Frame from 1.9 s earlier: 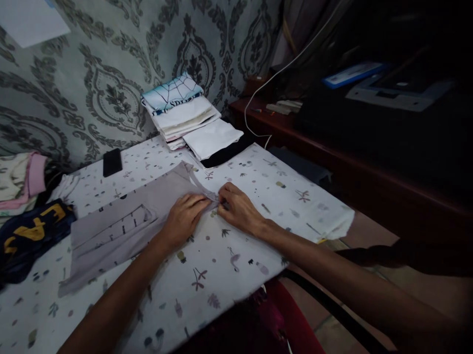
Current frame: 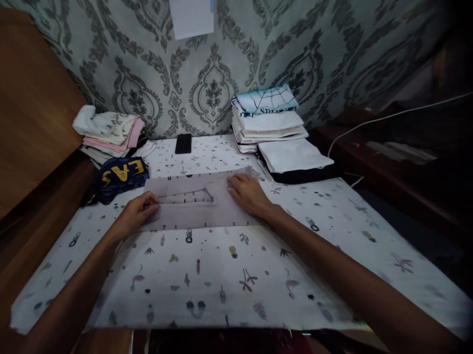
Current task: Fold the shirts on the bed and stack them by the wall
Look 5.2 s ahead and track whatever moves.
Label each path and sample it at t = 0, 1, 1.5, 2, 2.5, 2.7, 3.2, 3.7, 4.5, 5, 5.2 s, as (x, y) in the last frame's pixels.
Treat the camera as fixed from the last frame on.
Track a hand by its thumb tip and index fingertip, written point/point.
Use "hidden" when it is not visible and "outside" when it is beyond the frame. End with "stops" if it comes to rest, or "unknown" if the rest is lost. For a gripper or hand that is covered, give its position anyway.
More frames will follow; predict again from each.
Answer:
light grey printed shirt: (201, 201) (201, 201) (207, 198) (206, 194) (202, 203) (202, 202) (206, 200) (204, 196) (207, 198) (208, 198) (220, 198)
left hand: (160, 205)/(157, 206) (149, 207)/(143, 208) (162, 211)/(163, 200) (165, 228)/(158, 203) (178, 202)/(172, 185) (177, 202)/(172, 187) (179, 202)/(173, 187) (141, 189)/(143, 188) (150, 183)/(147, 183) (156, 175)/(151, 165) (179, 169)/(179, 160)
right hand: (229, 188)/(226, 181) (216, 187)/(210, 183) (193, 223)/(185, 213) (193, 224)/(185, 212) (224, 186)/(227, 173) (225, 186)/(230, 174) (235, 178)/(242, 169) (177, 215)/(178, 212) (151, 220)/(147, 218) (160, 217)/(156, 217) (179, 216)/(180, 214)

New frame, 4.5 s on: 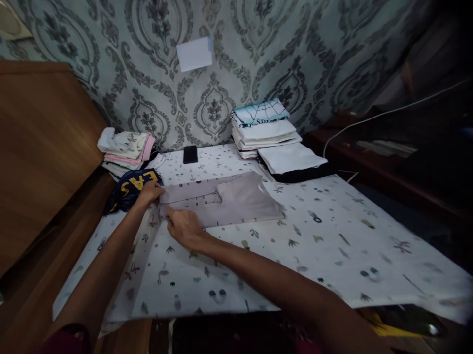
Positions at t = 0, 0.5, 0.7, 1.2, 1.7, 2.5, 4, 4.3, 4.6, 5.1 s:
light grey printed shirt: (218, 201) (218, 200) (230, 199) (234, 198) (234, 198) (232, 197) (225, 202) (225, 203) (225, 202) (230, 198)
left hand: (165, 191)/(162, 190) (171, 182)/(165, 175) (191, 176)/(190, 168) (214, 182)/(211, 182) (209, 181)/(208, 181) (209, 177)/(208, 177) (196, 180)/(196, 182) (196, 181)/(197, 180) (206, 211)/(204, 210) (197, 230)/(195, 219)
right hand: (171, 221)/(167, 220) (179, 218)/(176, 218) (196, 215)/(197, 213) (219, 214)/(220, 211) (221, 209)/(221, 211) (225, 215)/(222, 207) (214, 181)/(213, 182) (215, 181)/(214, 181) (212, 182)/(208, 176) (198, 221)/(195, 215)

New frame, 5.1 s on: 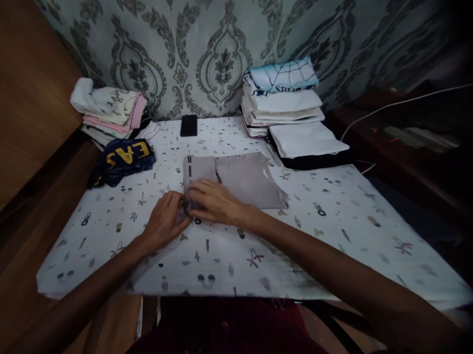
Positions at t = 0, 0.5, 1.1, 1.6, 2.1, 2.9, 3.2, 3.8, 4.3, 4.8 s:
left hand: (189, 214)/(189, 202) (185, 209)/(182, 214) (184, 219)/(191, 212) (176, 232)/(185, 218) (176, 220)/(187, 213) (214, 177)/(215, 164) (213, 173)/(213, 160) (211, 156)/(212, 156) (212, 153)/(210, 158) (217, 164)/(218, 156)
right hand: (191, 205)/(189, 197) (195, 204)/(195, 207) (195, 203)/(195, 207) (195, 207)/(194, 209) (193, 206)/(196, 214) (233, 201)/(232, 211) (233, 205)/(230, 209) (221, 209)/(216, 208) (220, 209)/(216, 210) (220, 208)/(217, 212)

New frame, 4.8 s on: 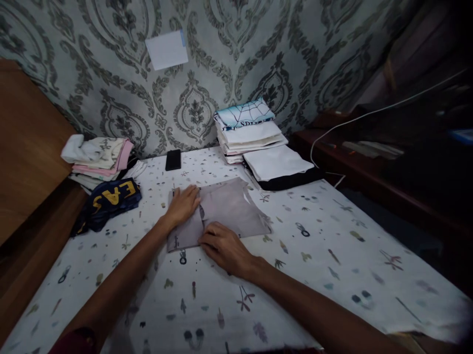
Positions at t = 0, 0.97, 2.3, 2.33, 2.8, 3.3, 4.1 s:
light grey printed shirt: (214, 210) (213, 212) (236, 202) (236, 201) (236, 208) (241, 208) (229, 211)
left hand: (199, 195)/(200, 187) (163, 202)/(162, 198) (235, 187)/(233, 181) (234, 186)/(233, 181) (234, 187)/(234, 182) (245, 199)/(240, 188) (218, 192)/(221, 188)
right hand: (202, 243)/(199, 248) (187, 203)/(189, 191) unknown

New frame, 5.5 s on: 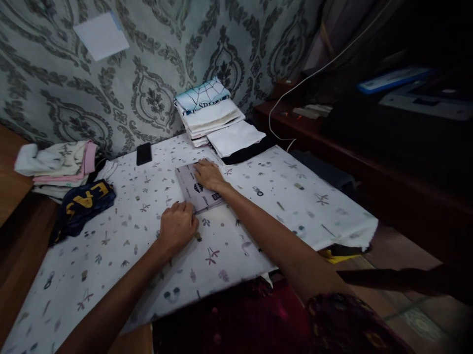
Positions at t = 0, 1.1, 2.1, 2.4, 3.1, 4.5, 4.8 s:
light grey printed shirt: (198, 186) (188, 193) (171, 201) (170, 202) (168, 203) (238, 129) (232, 129)
left hand: (190, 216)/(191, 216) (171, 197)/(169, 196) (177, 201)/(165, 188) (160, 201)/(149, 192) (149, 197)/(146, 196) (213, 135)/(205, 130) (211, 136)/(205, 132)
right hand: (195, 171)/(193, 168) (203, 170)/(204, 171) (176, 188)/(183, 176) (189, 183)/(196, 173) (192, 189)/(195, 180) (258, 124)/(253, 124) (245, 124)/(244, 116)

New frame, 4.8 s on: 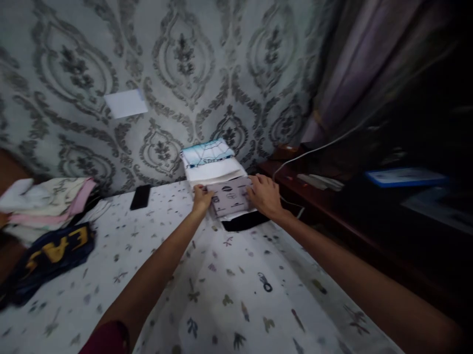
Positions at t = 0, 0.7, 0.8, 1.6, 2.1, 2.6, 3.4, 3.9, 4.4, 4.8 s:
navy shirt with yellow letters: (52, 259) (58, 253) (60, 252) (124, 331) (161, 249) (147, 249) (152, 251) (134, 318) (160, 309) (155, 300)
left hand: (212, 193)/(206, 188) (61, 260)/(61, 257) (54, 259)/(55, 258) (109, 273)/(131, 260) (73, 233)/(76, 229) (18, 311)/(31, 309) (68, 288)/(85, 278) outside (95, 246)/(93, 245) (84, 241)/(85, 233)
right hand: (247, 188)/(247, 179) (222, 201)/(225, 192) (214, 207)/(217, 197) outside (175, 220)/(178, 216) (208, 303)/(190, 298) (178, 297)/(177, 299) outside (178, 210)/(184, 210) (178, 202)/(179, 196)

